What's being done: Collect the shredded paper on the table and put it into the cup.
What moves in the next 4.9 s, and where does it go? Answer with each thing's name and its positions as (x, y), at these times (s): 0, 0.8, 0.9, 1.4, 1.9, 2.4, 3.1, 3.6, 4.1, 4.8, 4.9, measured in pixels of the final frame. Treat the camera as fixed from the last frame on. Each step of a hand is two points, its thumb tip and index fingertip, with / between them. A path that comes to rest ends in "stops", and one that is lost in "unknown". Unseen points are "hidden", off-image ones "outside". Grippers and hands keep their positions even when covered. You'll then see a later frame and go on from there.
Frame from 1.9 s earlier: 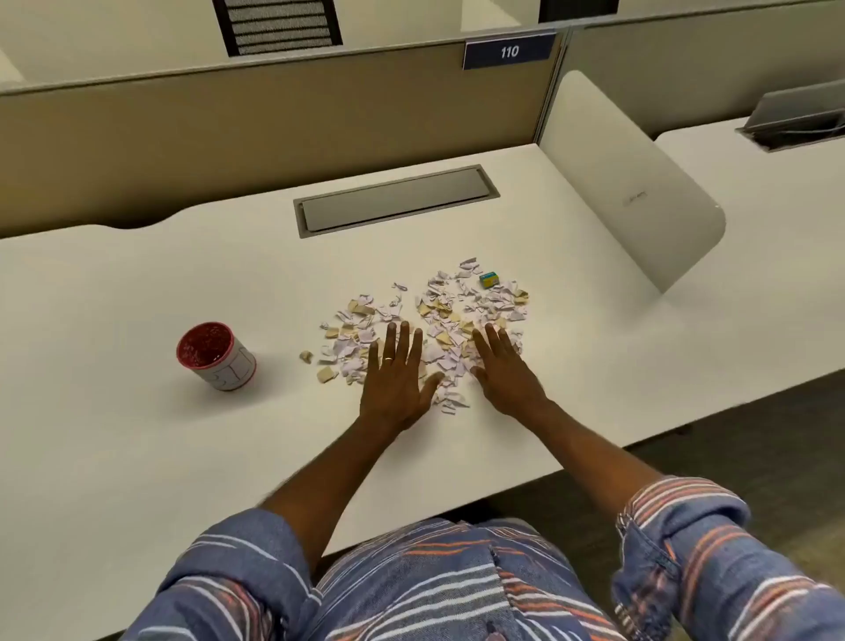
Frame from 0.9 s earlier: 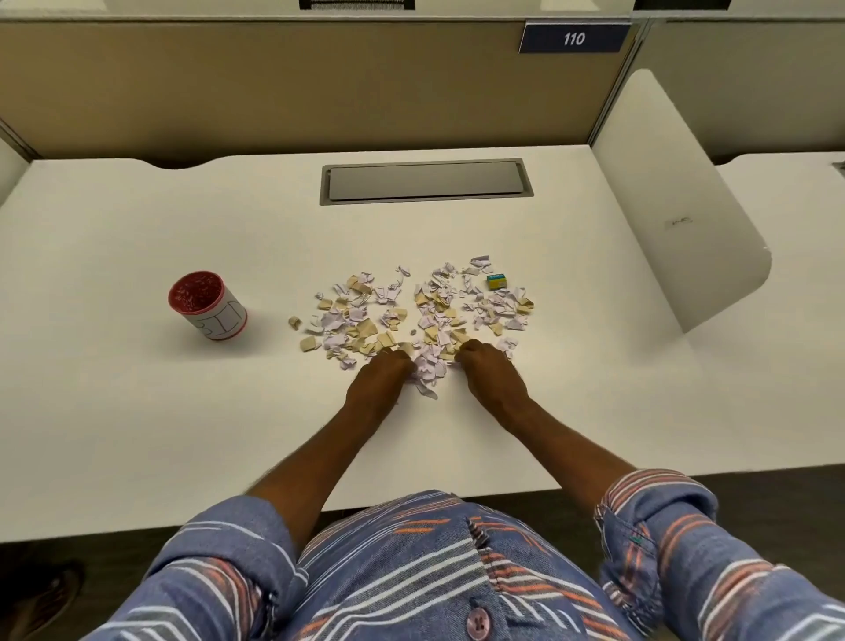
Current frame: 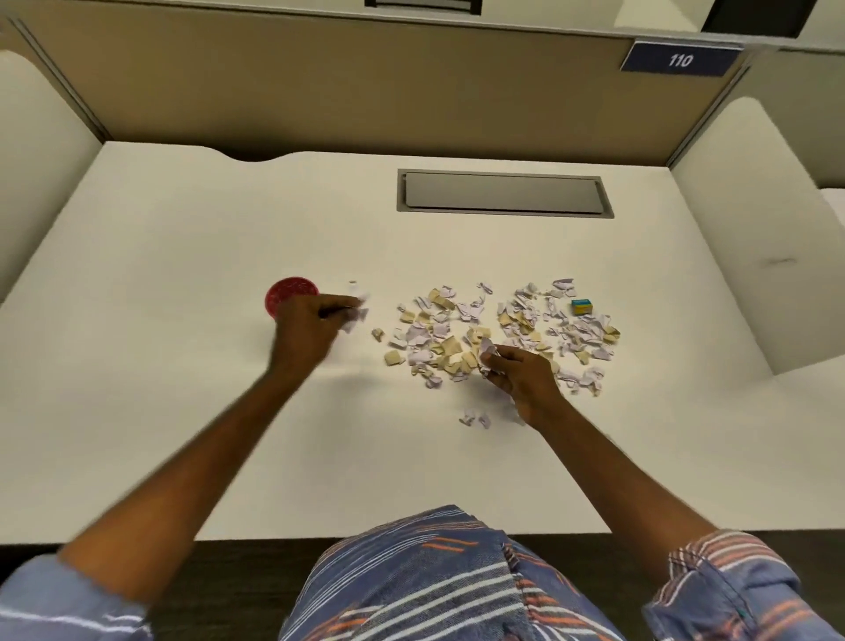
bunch of paper scraps: (354, 312) (295, 298) (294, 296) hidden hidden hidden hidden hidden hidden hidden hidden
bunch of paper scraps: (488, 354) (386, 317) (353, 306) (292, 290) (295, 309) (295, 309) (295, 309) (295, 309) (295, 309) hidden hidden
bunch of paper scraps: hidden hidden hidden hidden hidden (409, 346) (456, 359) (468, 361) (419, 314) (298, 300) (297, 300)
bunch of paper scraps: hidden hidden hidden hidden hidden hidden (477, 373) (504, 367) (483, 350) (462, 343) (454, 339)
left hand: (353, 314)/(357, 302) (297, 288)/(299, 285) (286, 284)/(293, 279) (266, 282)/(277, 277) (261, 278)/(273, 270) (397, 346)/(398, 317) (459, 374)/(466, 327) (465, 359)/(468, 356) (425, 313)/(430, 311) (293, 301)/(303, 294) (301, 297)/(307, 290)
right hand: (482, 357)/(484, 351) (383, 325)/(385, 319) (352, 316)/(354, 308) (292, 290)/(292, 290) (315, 285)/(307, 280) (467, 375)/(472, 355) (503, 390)/(480, 374) (504, 366)/(499, 364) (478, 349)/(478, 345) (450, 343)/(453, 340) (444, 338)/(447, 335)

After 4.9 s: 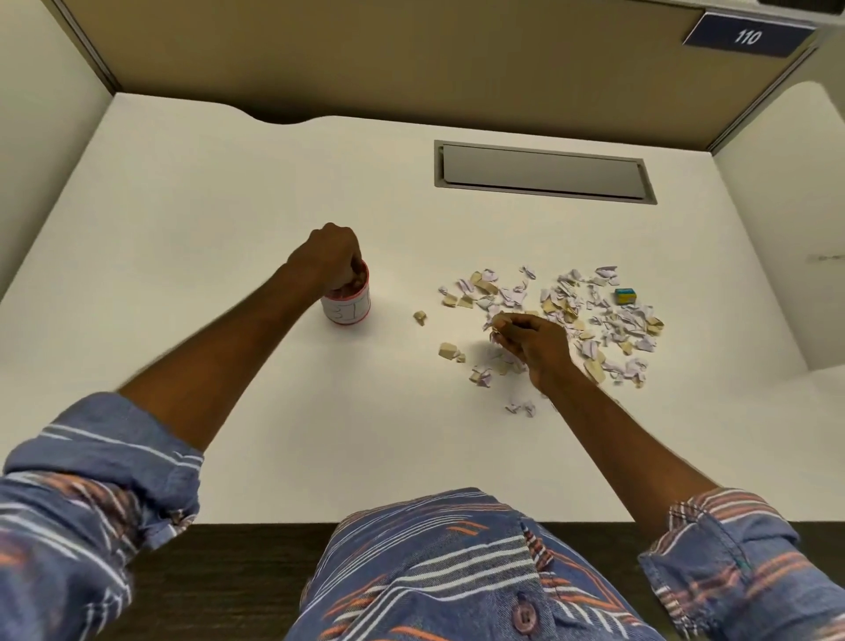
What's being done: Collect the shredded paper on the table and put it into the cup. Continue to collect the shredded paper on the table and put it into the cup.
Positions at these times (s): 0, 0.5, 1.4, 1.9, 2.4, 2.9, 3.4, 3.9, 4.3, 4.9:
bunch of paper scraps: (499, 325) (379, 269) (351, 273) (342, 285) (342, 285) (342, 285) (342, 285) (342, 285) hidden hidden
bunch of paper scraps: hidden hidden hidden hidden (516, 362) (528, 366) (526, 366) (453, 288) (346, 275) (343, 281)
bunch of paper scraps: hidden hidden hidden hidden (553, 385) (541, 375) (556, 372) (565, 371) (553, 360) (417, 286)
left hand: (353, 277)/(357, 269) (333, 250)/(344, 247) (326, 251)/(337, 242) (420, 302)/(434, 284) (495, 385)/(477, 338) (526, 379)/(534, 363) (515, 371)/(528, 362) (457, 288)/(458, 279) (338, 269)/(343, 263) (338, 262)/(348, 255)
right hand: (497, 324)/(498, 322) (372, 262)/(377, 261) (370, 267)/(358, 245) (454, 365)/(446, 348) (578, 394)/(594, 363) (551, 406)/(543, 380) (573, 394)/(566, 381) (577, 379)/(576, 370) (555, 368)/(555, 360) (414, 293)/(419, 290)

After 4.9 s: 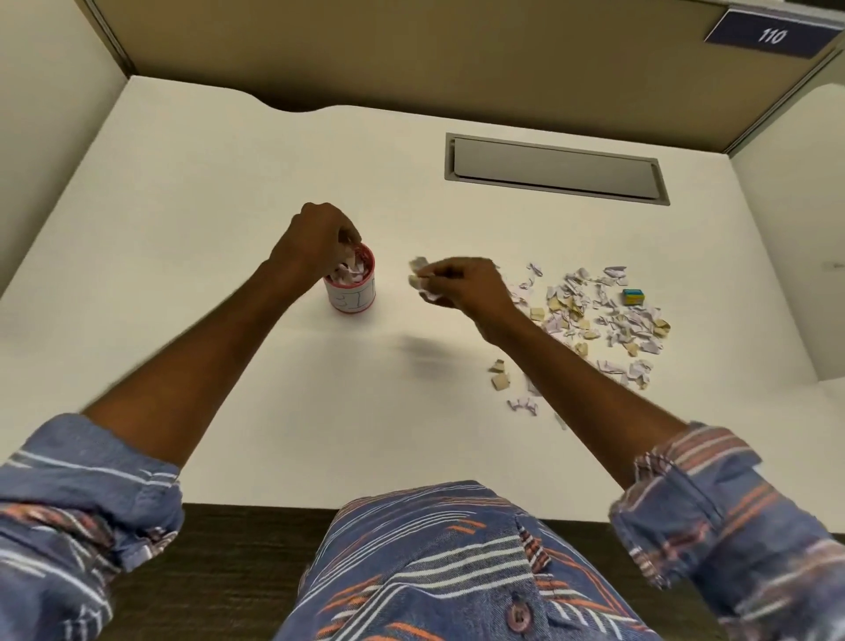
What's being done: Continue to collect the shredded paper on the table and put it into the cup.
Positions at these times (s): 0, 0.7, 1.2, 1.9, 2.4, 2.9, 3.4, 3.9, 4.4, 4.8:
bunch of paper scraps: (422, 278) (352, 258) (351, 263) (350, 271) (350, 271) (350, 271) (350, 271) (350, 271) (350, 271) hidden
bunch of paper scraps: hidden hidden (490, 291) (490, 291) (496, 302) (516, 325) (524, 346) (506, 330) (482, 281) (359, 243)
bunch of paper scraps: hidden (504, 383) (530, 365) (571, 365) (611, 384) (600, 383) (592, 393) (580, 377) (569, 347) (562, 342)
left hand: (344, 250)/(354, 243) (332, 237)/(342, 228) (357, 277)/(358, 267) (497, 335)/(500, 312) (516, 334)/(517, 308) (535, 329)/(537, 310) (537, 350)/(535, 341) (510, 324)/(519, 318) (496, 276)/(497, 272) (376, 233)/(377, 227)
right hand: (418, 284)/(424, 281) (370, 246)/(361, 246) (511, 390)/(501, 371) (542, 380)/(573, 345) (614, 382)/(618, 360) (566, 379)/(589, 345) (573, 427)/(571, 385) (575, 385)/(564, 387) (556, 356)/(558, 349) (559, 352)/(560, 344)

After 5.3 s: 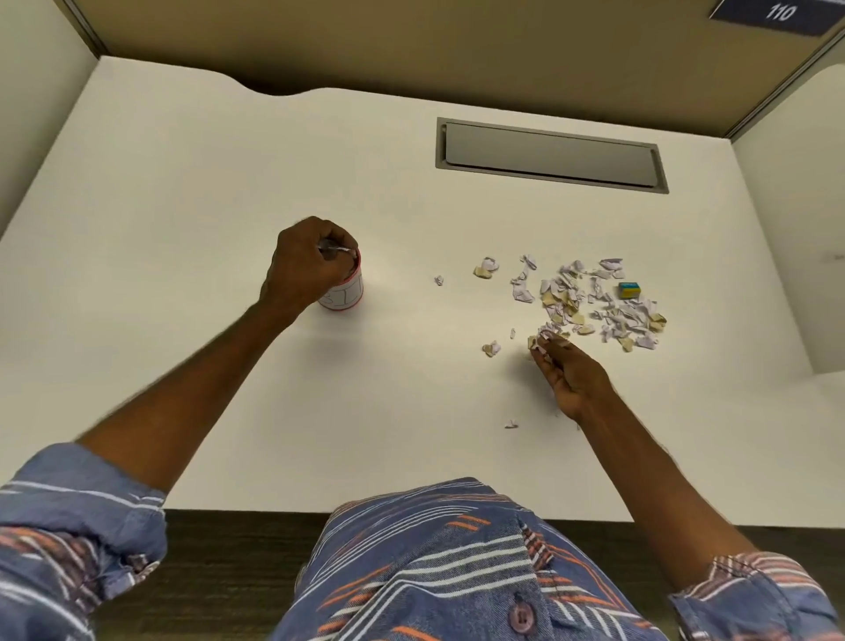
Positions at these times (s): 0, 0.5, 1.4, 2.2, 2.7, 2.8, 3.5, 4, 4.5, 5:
bunch of paper scraps: (545, 338) (407, 268) (335, 255) hidden hidden hidden hidden hidden hidden hidden
bunch of paper scraps: hidden hidden (558, 300) (556, 299) (580, 316) (574, 315) (532, 332) (545, 340) (551, 333) (521, 329)
bunch of paper scraps: hidden hidden hidden hidden hidden hidden hidden (571, 398) (535, 369) (556, 381)
left hand: (345, 258)/(352, 248) (320, 240)/(339, 224) (306, 222)/(311, 212) (333, 271)/(337, 267) (339, 264)/(350, 258) (324, 260)/(347, 250) (333, 268)/(342, 263) (505, 353)/(513, 302) (527, 344)/(548, 335) (509, 335)/(514, 329)
right hand: (541, 343)/(544, 336) (403, 272)/(403, 263) (352, 249)/(337, 238) (552, 301)/(556, 293) (593, 334)/(604, 315) (580, 331)/(589, 311) (542, 337)/(535, 328) (555, 415)/(586, 371) (530, 388)/(532, 360) (548, 401)/(553, 361)

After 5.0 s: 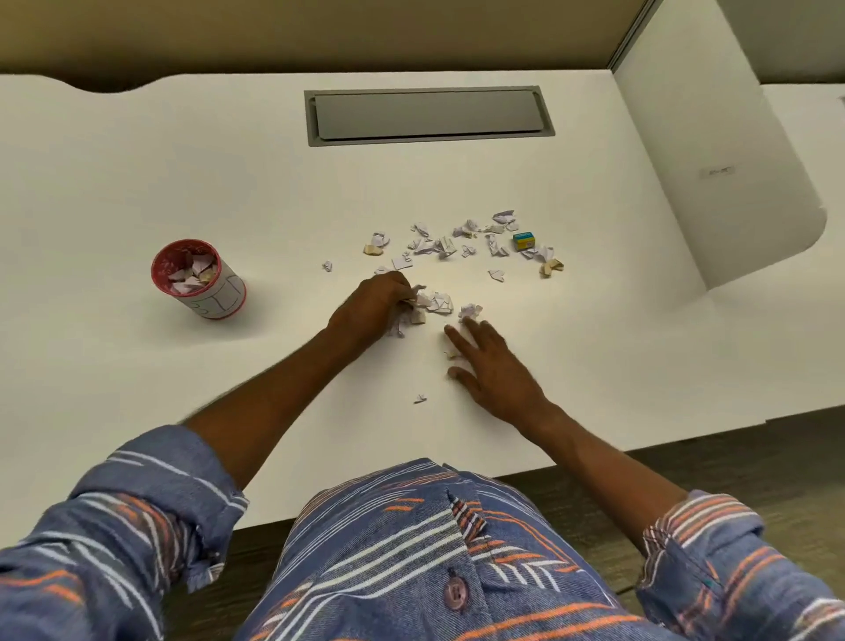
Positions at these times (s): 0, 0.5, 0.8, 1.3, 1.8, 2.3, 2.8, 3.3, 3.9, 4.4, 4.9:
bunch of paper scraps: (412, 301) (298, 245) (186, 245) (185, 266) (174, 271) hidden hidden hidden hidden hidden hidden
bunch of paper scraps: (459, 346) (454, 355) (461, 324) (431, 307) (197, 247) (178, 262) hidden hidden (190, 272) stops
bunch of paper scraps: hidden (420, 312) (420, 312) (420, 312) (420, 312) (420, 312) (420, 312) (414, 320) (457, 359) (445, 355) (466, 383)
left hand: (403, 310)/(409, 302) (303, 256)/(297, 245) (195, 256)/(191, 243) (181, 262)/(189, 245) (143, 246)/(165, 229) (135, 249)/(163, 232) (197, 278)/(197, 269) (257, 247)/(268, 238) (437, 375)/(424, 323) (421, 384)/(414, 352) (408, 378)/(418, 359)
right hand: (454, 368)/(452, 327) (470, 364)/(454, 349) (453, 333)/(451, 322) (425, 317)/(423, 305) (192, 255)/(189, 249) (197, 252)/(174, 247) (399, 296)/(398, 290) (413, 336)/(418, 301) (469, 391)/(498, 337) (454, 363)/(441, 348) (499, 404)/(462, 380)

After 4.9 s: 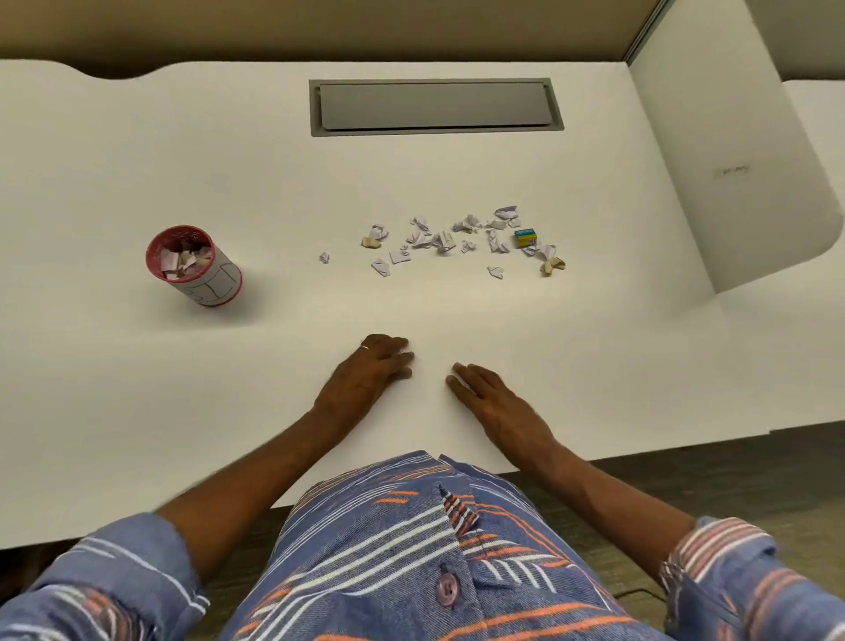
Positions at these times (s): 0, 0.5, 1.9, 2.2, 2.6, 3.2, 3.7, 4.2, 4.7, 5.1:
bunch of paper scraps: (462, 381) (457, 358) (223, 235) (195, 241) (195, 251) hidden hidden (183, 258) stops
bunch of paper scraps: (378, 246) (378, 246) (378, 246) (378, 246) (378, 246) (378, 246) (378, 246) (378, 246) (385, 245) (387, 281)
bunch of paper scraps: (549, 260) (549, 260) (549, 260) (549, 260) (549, 260) (549, 260) (549, 260) (549, 260) (545, 258) (473, 296)
left hand: (400, 373)/(410, 355) (382, 359)/(393, 347) (148, 240)/(173, 220) (134, 238)/(165, 224) (153, 244)/(177, 231) (183, 254)/(199, 246) (194, 227)/(220, 219) (349, 268)/(329, 242) (409, 270)/(385, 226) (383, 290)/(389, 273)
right hand: (490, 403)/(455, 377) (459, 363)/(449, 352) (214, 248)/(205, 236) (191, 246)/(176, 230) (208, 242)/(196, 242) (402, 401)/(384, 387) (450, 399)/(489, 354) (364, 350)/(359, 330) (542, 290)/(546, 259) (480, 320)/(482, 304)

